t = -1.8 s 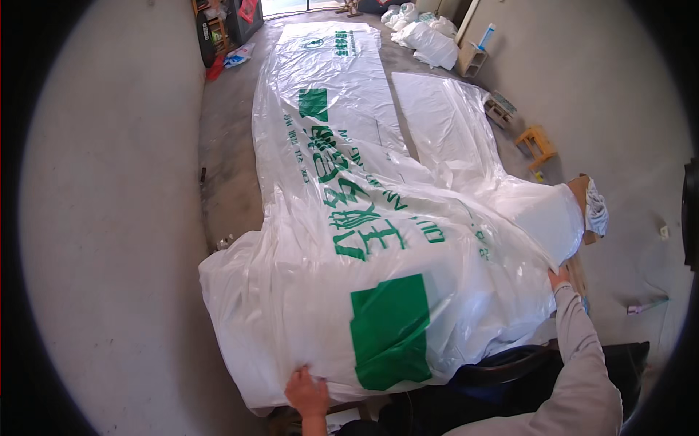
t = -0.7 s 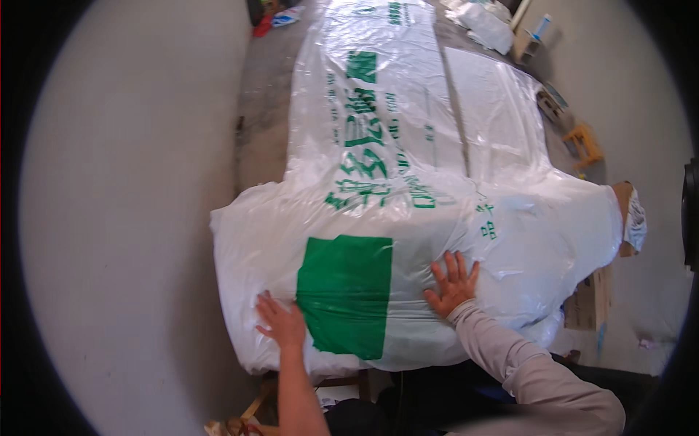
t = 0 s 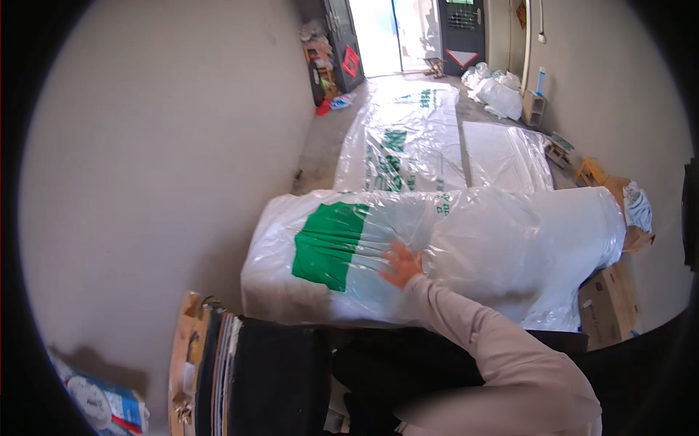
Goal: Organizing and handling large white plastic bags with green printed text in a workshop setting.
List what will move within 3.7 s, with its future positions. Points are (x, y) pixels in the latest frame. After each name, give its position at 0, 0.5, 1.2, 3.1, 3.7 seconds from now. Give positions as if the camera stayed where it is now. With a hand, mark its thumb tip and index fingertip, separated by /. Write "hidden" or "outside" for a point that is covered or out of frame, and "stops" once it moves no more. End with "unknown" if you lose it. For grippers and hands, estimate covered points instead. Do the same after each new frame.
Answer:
large white plastic bag with green print: (377, 223) (396, 223) (359, 234) (328, 297) (316, 357)
right hand: (386, 270)/(389, 255) (415, 245)/(411, 227) (377, 272)/(368, 262) (385, 313)/(378, 310) (286, 350)/(274, 334)

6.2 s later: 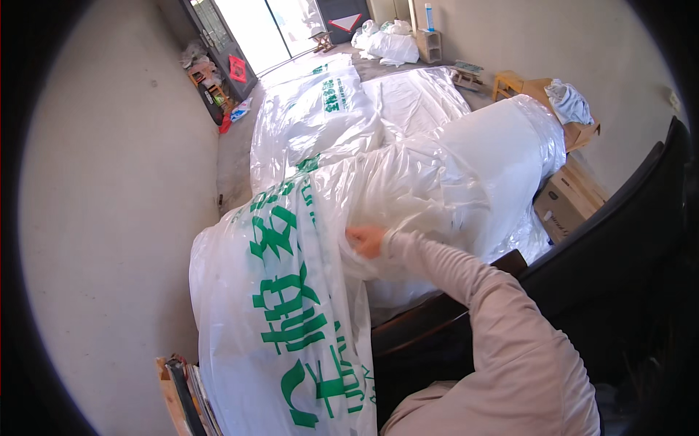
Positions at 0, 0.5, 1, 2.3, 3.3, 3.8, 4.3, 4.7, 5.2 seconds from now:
large white plastic bag with green print: (317, 262) (309, 255) (312, 254) (292, 294) (290, 332) (288, 324) (295, 330) (260, 422) outside
right hand: (349, 239)/(345, 226) (394, 205)/(400, 200) (408, 216)/(402, 198) (409, 111)/(413, 104) (415, 218)/(406, 213) (347, 321)/(337, 314) (397, 268)/(377, 266) outside (288, 394)/(274, 396)

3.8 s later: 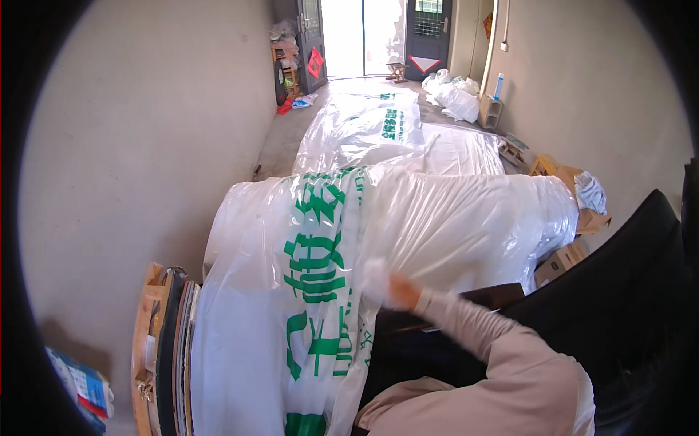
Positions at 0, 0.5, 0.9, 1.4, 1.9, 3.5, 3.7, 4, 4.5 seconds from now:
large white plastic bag with green print: (339, 262) (349, 262) (282, 326) (249, 395) (223, 390) outside (272, 395) (278, 367) (281, 377)
left hand: outside (315, 413)/(302, 407) (284, 414)/(271, 407) outside unknown
right hand: (376, 287)/(371, 278) (448, 239)/(436, 232) (303, 396)/(265, 376) (311, 319)/(298, 314) (184, 275)/(162, 250) (243, 289)/(230, 275) (245, 331)/(229, 316) (237, 331)/(223, 309) (238, 346)/(227, 334)

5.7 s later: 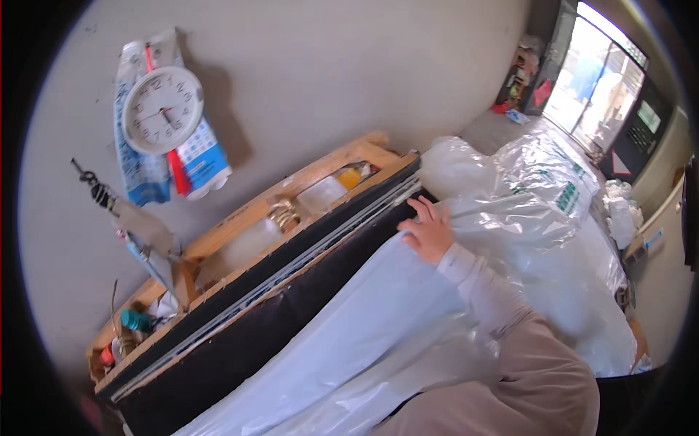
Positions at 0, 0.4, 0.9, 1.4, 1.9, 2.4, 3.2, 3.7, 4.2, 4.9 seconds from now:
large white plastic bag with green print: (421, 311) (333, 350) (329, 333) (394, 310) (417, 333) (392, 344) (438, 306) (428, 307) (402, 315) (315, 340)
left hand: outside (151, 388)/(153, 390) (148, 374)/(142, 377) (126, 425)/(121, 428) (201, 431)/(176, 410) (170, 417)/(169, 416) (159, 427)/(157, 427) (154, 433)/(151, 431) outside (143, 380)/(137, 382)
right hand: (402, 236)/(401, 226) (428, 185)/(429, 183) (434, 159)/(430, 160) (412, 197)/(417, 178) (352, 333)/(355, 330) (366, 373)/(354, 366) (524, 149)/(534, 131) (443, 261)/(440, 240) (413, 225)/(409, 222) (432, 155)/(428, 155)

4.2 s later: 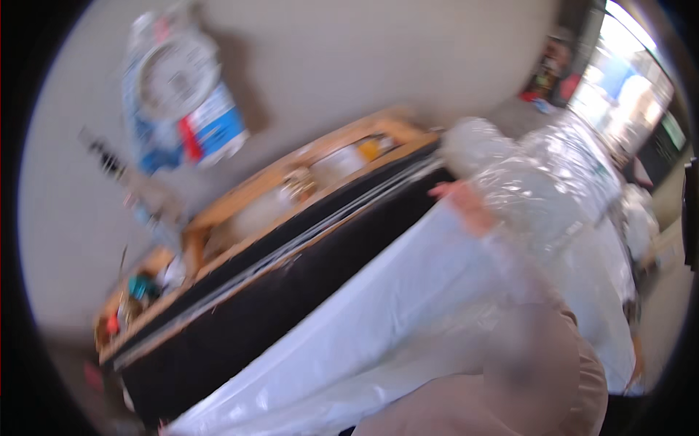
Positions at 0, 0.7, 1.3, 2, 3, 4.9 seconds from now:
large white plastic bag with green print: (426, 294) (335, 308) (423, 296) (419, 300) (436, 307) (431, 290)
left hand: (166, 435)/(161, 429) (156, 333)/(150, 335) (222, 378)/(216, 380) (188, 379)/(187, 377) (165, 388)/(163, 390) unknown
right hand: (450, 203)/(446, 200) (476, 136)/(471, 135) (439, 210)/(438, 197) (442, 273)/(443, 255) (466, 263)/(469, 254) (432, 225)/(433, 211)

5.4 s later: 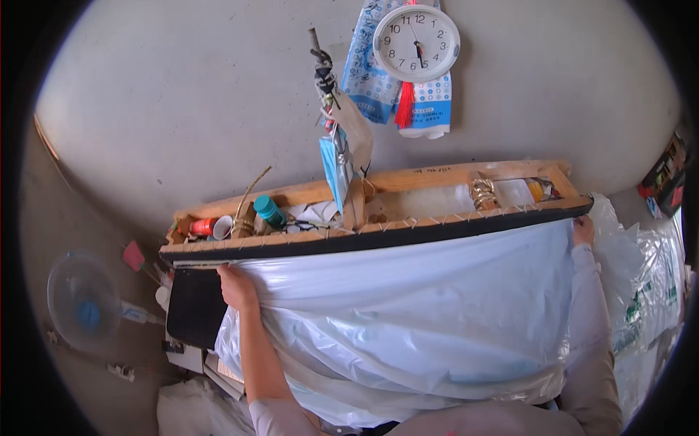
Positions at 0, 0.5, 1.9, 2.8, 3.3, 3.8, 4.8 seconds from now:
large white plastic bag with green print: (426, 316) (462, 301) (554, 325) (463, 330) (558, 318) (534, 305) (517, 316)
left hand: (232, 269)/(228, 267) (217, 269)/(210, 268) (335, 331)/(327, 316) (246, 303)/(246, 304) (212, 307)/(206, 310) (205, 313)/(200, 312) (175, 351)/(173, 345)
right hand: (575, 221)/(578, 218) (569, 202)/(564, 205) (577, 301)/(584, 294) (404, 421)/(389, 409) unknown

